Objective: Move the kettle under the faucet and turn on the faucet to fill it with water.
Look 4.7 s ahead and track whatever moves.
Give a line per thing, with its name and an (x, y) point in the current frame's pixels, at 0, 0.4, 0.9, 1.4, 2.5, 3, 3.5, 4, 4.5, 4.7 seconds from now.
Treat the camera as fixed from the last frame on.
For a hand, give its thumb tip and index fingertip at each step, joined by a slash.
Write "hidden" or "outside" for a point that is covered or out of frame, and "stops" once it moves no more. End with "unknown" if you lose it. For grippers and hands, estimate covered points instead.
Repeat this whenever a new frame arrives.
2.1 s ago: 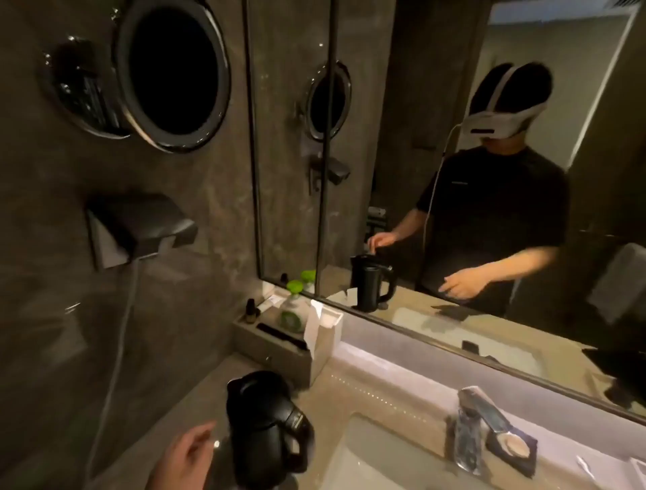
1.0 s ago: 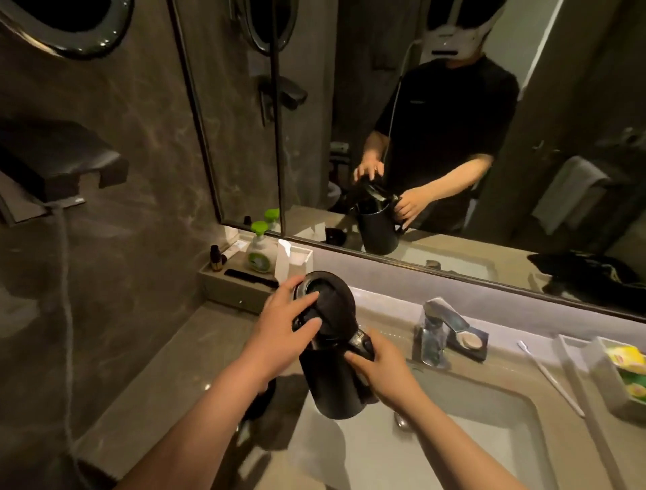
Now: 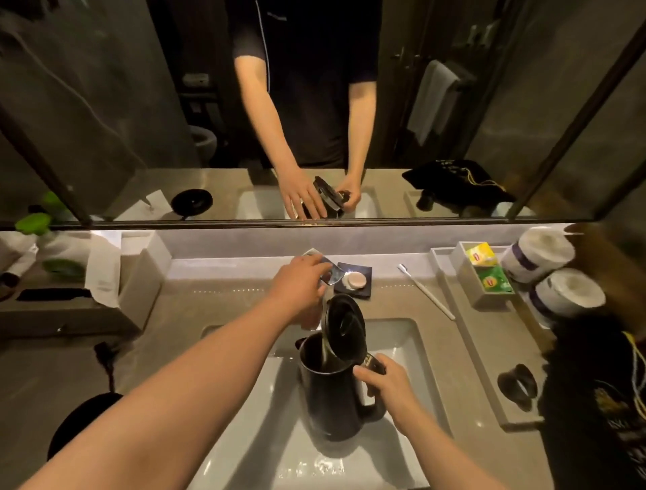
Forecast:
black electric kettle: (333, 379) (328, 372) (323, 367) stops
left hand: (324, 284)/(331, 268) (332, 278)/(332, 272) (317, 271)/(323, 264) (309, 279)/(321, 263) (308, 283)/(321, 265) (308, 284)/(322, 263) (307, 286)/(322, 264) (306, 286)/(321, 263) stops
right hand: (354, 373)/(366, 377) (352, 360)/(356, 359) (346, 355)/(349, 356) stops

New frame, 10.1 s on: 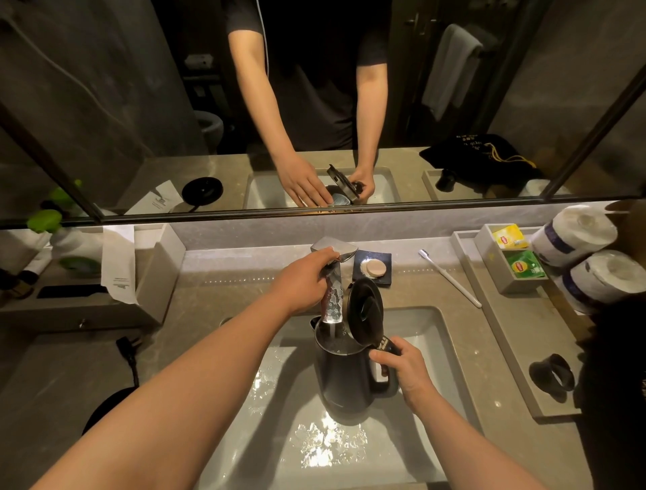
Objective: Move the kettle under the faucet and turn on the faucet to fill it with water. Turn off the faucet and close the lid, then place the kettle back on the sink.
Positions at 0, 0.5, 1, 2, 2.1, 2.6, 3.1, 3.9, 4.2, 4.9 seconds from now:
black electric kettle: (346, 362) (345, 362) (345, 364) (345, 364) (345, 366) (362, 383) (369, 388) (273, 399) (155, 429) (48, 437)
left hand: (324, 279)/(341, 255) (326, 278)/(340, 251) (324, 279)/(340, 251) (321, 287)/(347, 264) (321, 284)/(346, 263) (359, 325)/(363, 297) (330, 336)/(335, 310) (217, 363)/(229, 346) (78, 422)/(88, 393) outside
right hand: (369, 356)/(377, 358) (369, 358)/(377, 358) (370, 358)/(376, 359) (369, 361)/(375, 358) (369, 362)/(379, 360) (383, 382)/(401, 380) (409, 389)/(415, 380) (315, 381)/(322, 364) (199, 400)/(210, 393) (100, 402)/(107, 392)

